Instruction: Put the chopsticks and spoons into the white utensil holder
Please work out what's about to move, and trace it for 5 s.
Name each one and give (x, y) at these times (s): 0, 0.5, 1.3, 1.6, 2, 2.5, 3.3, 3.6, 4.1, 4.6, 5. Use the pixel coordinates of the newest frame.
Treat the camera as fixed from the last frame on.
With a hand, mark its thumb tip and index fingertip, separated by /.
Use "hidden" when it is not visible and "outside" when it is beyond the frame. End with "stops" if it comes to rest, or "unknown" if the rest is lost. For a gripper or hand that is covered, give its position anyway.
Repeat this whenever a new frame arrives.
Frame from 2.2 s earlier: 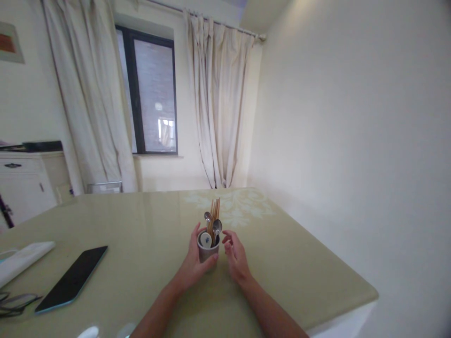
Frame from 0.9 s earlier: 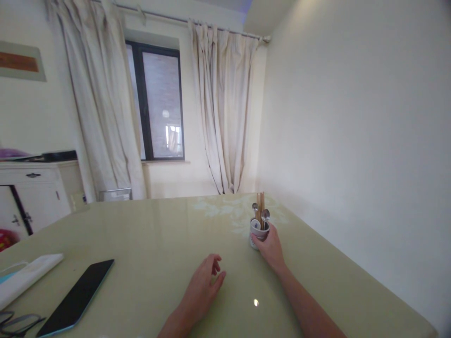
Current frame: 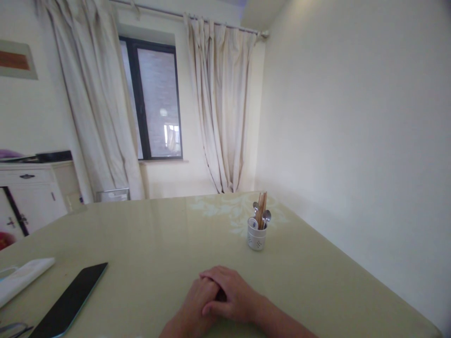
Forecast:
white utensil holder: (256, 237) (256, 237) (245, 242) (216, 263) (208, 284) (208, 282) (208, 284) stops
white ceramic spoon: (253, 223) (253, 223) (242, 228) (212, 252) (202, 274) (202, 275) (201, 269) stops
small long-handled metal spoon: (256, 207) (256, 207) (243, 210) (209, 227) (196, 246) (199, 244) (203, 241) (204, 240) (208, 240) (207, 225) (196, 226)
large metal spoon: (266, 218) (266, 218) (255, 219) (224, 234) (215, 249) (220, 253) (213, 249) stops
bunch of wooden chopsticks: (261, 208) (261, 208) (248, 211) (216, 227) (204, 240) (205, 240) (163, 255) (175, 275) stops
left hand: (226, 299)/(229, 294) (224, 288)/(225, 295) (213, 260)/(212, 269) (192, 236)/(194, 236) (198, 210)/(210, 215) (216, 221)/(218, 231) (176, 205)/(171, 209) (195, 233)/(189, 242) (185, 237)/(192, 234) (201, 256)/(198, 237) (194, 234)/(198, 235)
right hand: (200, 319)/(197, 277) (228, 260)/(223, 249) (241, 239)/(249, 226) (212, 271)/(216, 243) (206, 301)/(204, 260) (207, 300)/(203, 261) (206, 298)/(205, 263) (206, 299)/(205, 264) (223, 242)/(222, 228) (213, 203)/(209, 208) (199, 212)/(195, 214)

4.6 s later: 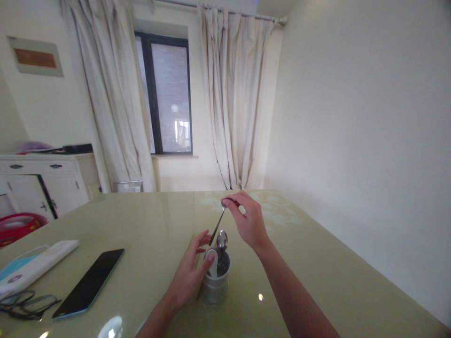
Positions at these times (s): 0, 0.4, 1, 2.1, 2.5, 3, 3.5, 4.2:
white ceramic spoon: (213, 263) (213, 263) (213, 263) (213, 263) (213, 263) (216, 267) (224, 247) (178, 230)
small long-handled metal spoon: (218, 222) (208, 221) (185, 238) (186, 242) stops
large metal spoon: (222, 244) (222, 244) (226, 242) (217, 224) (211, 208) (171, 252) stops
left hand: (211, 251)/(207, 232) (204, 229)/(209, 230) (179, 244)/(179, 249) (186, 223)/(187, 223) (212, 208)/(214, 213) (177, 238)/(180, 238) (186, 223)/(187, 225) (177, 227)/(179, 231)
right hand: (225, 200)/(221, 204) (211, 208)/(207, 210) (223, 234)/(220, 230) (228, 210)/(223, 212) (224, 212)/(224, 204) (219, 260)/(219, 251) (232, 233)/(229, 237) (213, 294)/(224, 240)

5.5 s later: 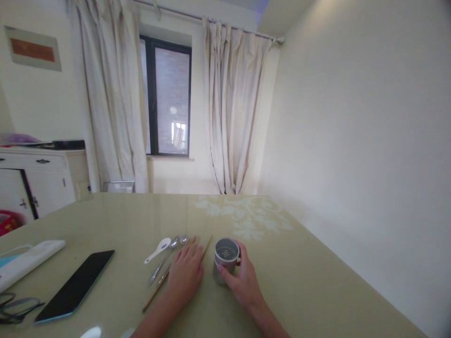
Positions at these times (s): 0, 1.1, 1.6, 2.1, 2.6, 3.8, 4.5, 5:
white utensil holder: (226, 262) (225, 258) (223, 256) (224, 257) (223, 257) (220, 260) (216, 275) (216, 272)
bunch of wooden chopsticks: (158, 289) (158, 289) hidden hidden hidden (202, 248) (185, 266) (185, 266)
left hand: (198, 264)/(203, 250) (202, 253)/(208, 242) (200, 249)/(204, 251) (197, 253)/(205, 246) (186, 263)/(202, 247) (198, 255)/(192, 237) (195, 256)/(199, 248) (191, 261)/(190, 259)
right hand: (222, 265)/(230, 242) (220, 262)/(230, 241) (218, 262)/(228, 241) (218, 261)/(227, 241) (217, 261)/(225, 242) (216, 266)/(223, 245) (204, 293)/(214, 260) (206, 289)/(216, 257)

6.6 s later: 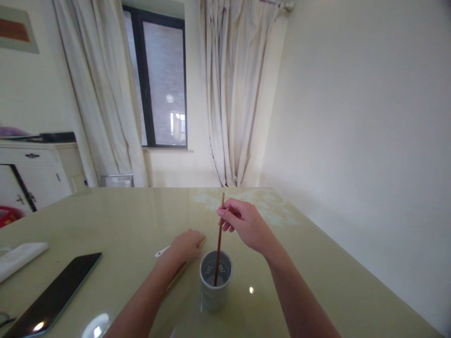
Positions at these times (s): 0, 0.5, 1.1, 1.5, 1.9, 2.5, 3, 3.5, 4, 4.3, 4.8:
wooden chopstick: hidden hidden (196, 219) (225, 221) (223, 240) (217, 246) stops
wooden chopstick: hidden hidden hidden hidden hidden hidden (181, 233) (229, 215) (220, 243) stops
left hand: (196, 252)/(197, 248) (197, 255)/(197, 253) (208, 203)/(205, 207) (212, 206)/(209, 216) (192, 250)/(194, 247) (194, 256)/(196, 250) (202, 211)/(198, 216) (209, 214)/(205, 228) (189, 251)/(191, 248) (190, 254)/(192, 251) (196, 228)/(192, 232)
right hand: (218, 210)/(220, 219) (216, 213)/(216, 226) (220, 203)/(220, 215) (239, 192)/(238, 202) (221, 214)/(218, 214) (215, 216)/(216, 228) (220, 201)/(215, 207) (237, 193)/(235, 198) (221, 216)/(220, 227) (220, 218)/(220, 233) (228, 204)/(225, 215)

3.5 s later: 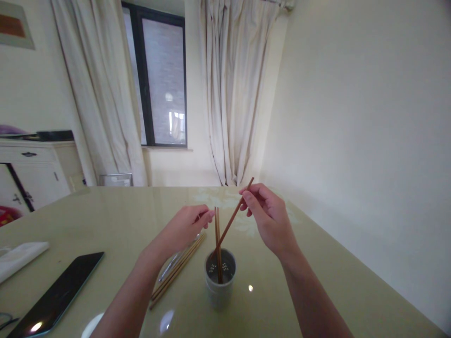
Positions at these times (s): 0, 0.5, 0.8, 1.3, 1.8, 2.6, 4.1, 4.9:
wooden chopstick: (235, 214) (224, 242) (222, 245) (224, 244) (224, 244) (224, 244) hidden hidden
wooden chopstick: hidden hidden hidden (186, 254) (230, 219) (226, 243) hidden hidden
wooden chopstick: hidden hidden hidden hidden hidden (188, 254) (228, 246) hidden
wooden chopstick: hidden hidden hidden hidden hidden (166, 278) (214, 231) (232, 243)
left hand: (213, 214)/(208, 228) (191, 250)/(193, 248) (193, 254)/(194, 251) (198, 227)/(195, 232) (217, 212)/(215, 224) (199, 235)/(195, 240) (225, 220)/(222, 223) (182, 238)/(185, 234)
right hand: (242, 192)/(240, 197) (224, 215)/(223, 226) (223, 217)/(223, 233) (231, 203)/(229, 214) (246, 191)/(242, 199) (236, 205)/(236, 220) (230, 201)/(224, 205) (231, 217)/(235, 231)

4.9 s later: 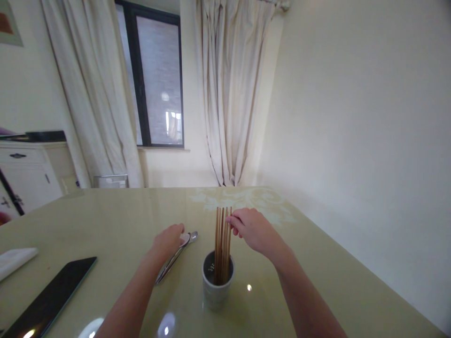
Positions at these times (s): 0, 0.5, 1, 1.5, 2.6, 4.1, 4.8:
white ceramic spoon: (184, 238) (195, 220) (227, 233) (223, 244) (216, 270) (212, 271) (212, 271)
small long-handled metal spoon: (175, 257) (175, 257) (175, 257) (175, 257) (175, 257) (194, 235) (192, 241)
large metal spoon: (172, 260) (172, 260) (172, 260) (172, 260) (172, 260) (228, 245) (227, 254)
left hand: (179, 240)/(182, 236) (199, 209)/(196, 211) (220, 225)/(213, 224) (231, 234)/(230, 231) (194, 224)/(193, 229) (193, 242)/(195, 238) (192, 192)/(203, 196)
right hand: (228, 217)/(232, 232) (220, 214)/(227, 223) (229, 214)/(228, 219) (226, 229)/(226, 233) (218, 262)/(217, 261) (231, 234)/(231, 236) (204, 220)/(206, 205)

